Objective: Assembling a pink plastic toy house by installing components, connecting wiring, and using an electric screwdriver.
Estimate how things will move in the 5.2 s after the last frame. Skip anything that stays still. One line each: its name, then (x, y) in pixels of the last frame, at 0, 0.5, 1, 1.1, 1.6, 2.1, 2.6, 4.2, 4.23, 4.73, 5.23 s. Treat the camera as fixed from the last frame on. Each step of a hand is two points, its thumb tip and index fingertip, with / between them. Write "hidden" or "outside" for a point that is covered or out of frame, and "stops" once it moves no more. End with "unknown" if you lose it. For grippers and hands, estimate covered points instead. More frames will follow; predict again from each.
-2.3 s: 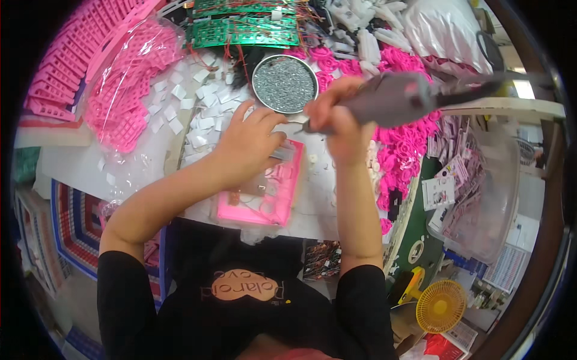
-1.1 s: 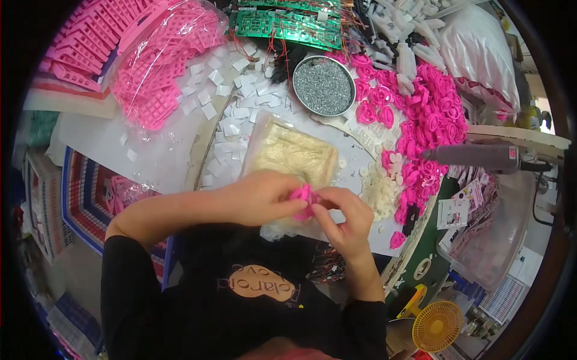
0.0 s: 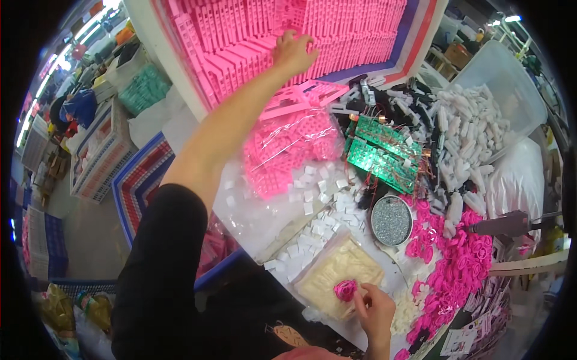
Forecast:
pink toy front panel: hidden hidden (313, 100) (320, 162) (361, 259) (383, 289) (400, 290) (365, 272) (367, 272) (377, 268) (372, 280)
printed cartoon face card: (459, 341) (459, 341) (464, 343) (464, 341) (463, 342) (378, 288) (359, 276) (350, 274) (351, 275) (361, 273) hidden
left hand: (319, 54)/(306, 42) (302, 23)/(291, 21) (277, 117)/(286, 99) (285, 145)/(295, 123) (311, 258)/(328, 241) (335, 273)/(344, 268) (336, 286)/(354, 235) (334, 223)/(338, 231) (335, 223)/(339, 233) (327, 241)/(323, 255) (331, 267)/(338, 261)
right hand: (356, 295)/(364, 287) (361, 307)/(367, 301) (448, 342)/(450, 345) (455, 338)/(458, 345) (452, 349)/(462, 344) (367, 302)/(383, 283) (362, 300)/(387, 278) (338, 309)/(347, 286) (337, 309)/(346, 287) (346, 307)/(354, 289) (374, 285)/(382, 274)

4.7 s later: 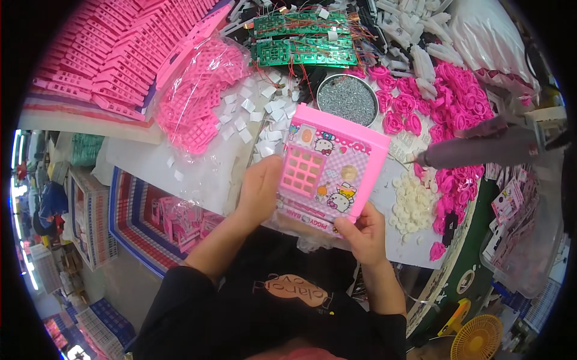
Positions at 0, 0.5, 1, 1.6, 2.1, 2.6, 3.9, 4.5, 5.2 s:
grey electric screwdriver: (482, 149) (482, 149) (482, 149) (482, 149) (482, 149) (482, 149) (482, 149) (482, 149) (455, 216)
pink toy front panel: (332, 166) (333, 183) (322, 188) (330, 185) (323, 183) (323, 183) (328, 189) stops
small white plastic disc: hidden hidden hidden hidden (364, 187) (340, 172) hidden (329, 203) (329, 203)
left hand: (276, 160)/(283, 176) (289, 187)/(291, 176) (276, 218)/(294, 208) (309, 221)/(322, 207) (345, 210)/(345, 203) (341, 186)/(331, 197) (310, 214)/(318, 202) (353, 114)/(349, 112) (343, 200)/(345, 195)
right hand: (335, 223)/(336, 198) (363, 183)/(363, 167) (344, 210)/(346, 172) (413, 177)/(417, 171) (372, 195)/(367, 180) (348, 185)/(350, 170) (339, 201)/(343, 192) (479, 97)/(497, 87) (401, 214)/(413, 179)

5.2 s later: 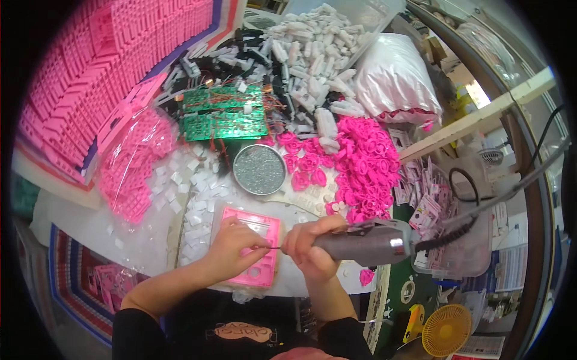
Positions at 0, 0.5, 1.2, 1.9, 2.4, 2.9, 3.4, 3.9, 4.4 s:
grey electric screwdriver: (356, 243) (359, 253) (307, 266) (373, 199) (390, 193) stops
pink toy front panel: (250, 247) (251, 245) (251, 243) (236, 248) stops
pink keypad button piece: hidden hidden hidden (162, 144) (180, 181) (236, 278) (227, 242) hidden hidden
left hand: (265, 253)/(266, 249) (265, 251)/(264, 249) (245, 267)/(248, 261) (161, 148)/(156, 138) (168, 176)/(172, 182) (221, 263)/(230, 265) (198, 238)/(203, 230) (197, 120)/(186, 118) (204, 91)/(195, 91)
right hand: (309, 253)/(314, 226) (318, 262)/(325, 232) (260, 264)/(268, 253) (344, 201)/(346, 181) (365, 218)/(414, 213) (244, 274)/(236, 266) (235, 241)/(235, 228) (231, 295)/(225, 249) (234, 291)/(224, 249)

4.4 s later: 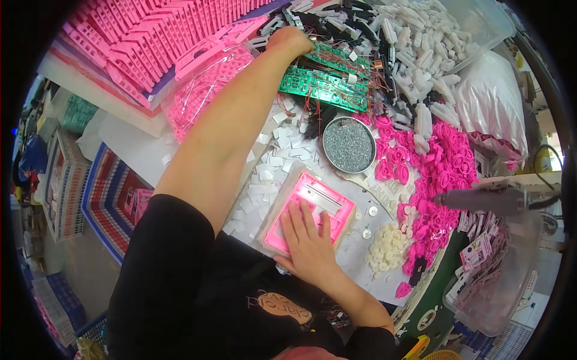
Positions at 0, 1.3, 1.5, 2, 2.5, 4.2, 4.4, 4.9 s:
wired circuit board with brown back: (309, 47) (307, 200) (297, 186) (281, 176) (277, 173) (281, 263) (267, 261) (291, 262)
left hand: (306, 47)/(296, 44) (297, 220)/(311, 207) (283, 205)/(297, 197) (265, 188)/(290, 171) (255, 178)/(290, 172) (280, 259)/(290, 252) (272, 254)/(282, 246) (278, 261)/(287, 259)
right hand: (279, 259)/(287, 214) (335, 197)/(332, 196) (372, 190)/(350, 187) (343, 191)/(332, 191) (360, 211)/(341, 204) (358, 291)/(373, 270) (311, 287)/(321, 259) (321, 290)/(326, 285)

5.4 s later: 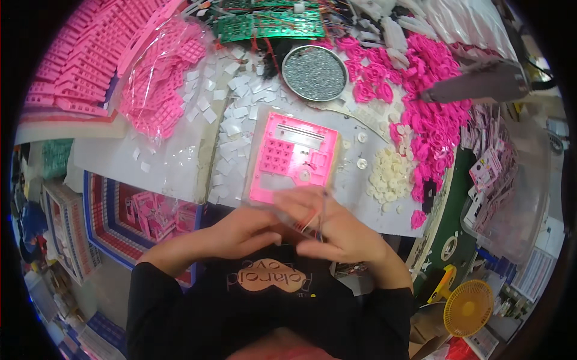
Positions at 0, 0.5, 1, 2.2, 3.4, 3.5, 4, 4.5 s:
grey electric screwdriver: (476, 85) (476, 85) (476, 85) (476, 85) (391, 178) (385, 175) (378, 164) (355, 149)
wired circuit board with brown back: (293, 220) (287, 158) (281, 160) (278, 156) stops
left hand: (278, 234)/(286, 230) (258, 233)/(267, 206) (247, 169)/(244, 156) (305, 87)/(301, 82) (293, 183)/(288, 178) (293, 183)/(289, 177) (290, 182)/(292, 174) (280, 187)/(272, 184)
right hand: (297, 254)/(281, 208) (291, 150)/(281, 135) (285, 151)/(285, 139) (272, 201)/(283, 175) (353, 202)/(359, 163) (347, 201)/(353, 163) (335, 174)/(339, 148) (299, 144)/(314, 135)

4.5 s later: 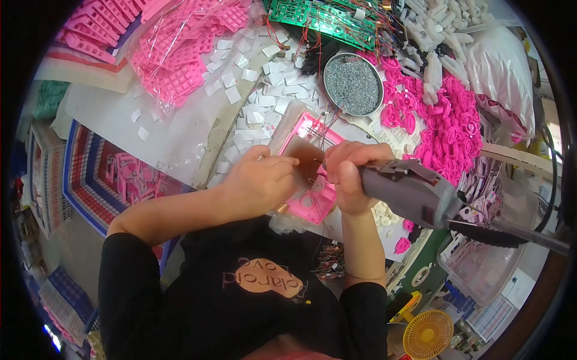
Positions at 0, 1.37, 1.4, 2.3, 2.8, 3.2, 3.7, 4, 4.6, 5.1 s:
grey electric screwdriver: (397, 187) (391, 208) (391, 208) (412, 219) (395, 167) (377, 161) (493, 137) stops
pink toy front panel: (312, 168) (300, 168) (300, 168) (307, 167) (304, 169) (304, 170) (317, 167) stops
left hand: (289, 190)/(283, 185) (345, 85)/(339, 83) (346, 85)/(339, 83) (287, 186)/(290, 180) (283, 215)/(285, 199) (281, 206)/(285, 202) (283, 182)/(288, 178) (287, 181)/(292, 177) (288, 178)/(294, 166) (283, 184)/(283, 181)
right hand: (339, 162)/(354, 156) (323, 199)/(339, 180) (320, 199)/(336, 181) (354, 230)/(357, 196) (327, 148)/(337, 131) (297, 146)/(315, 134) (302, 173)/(305, 142) (308, 177)/(303, 162) (311, 175)/(308, 158) (307, 175)/(308, 159)

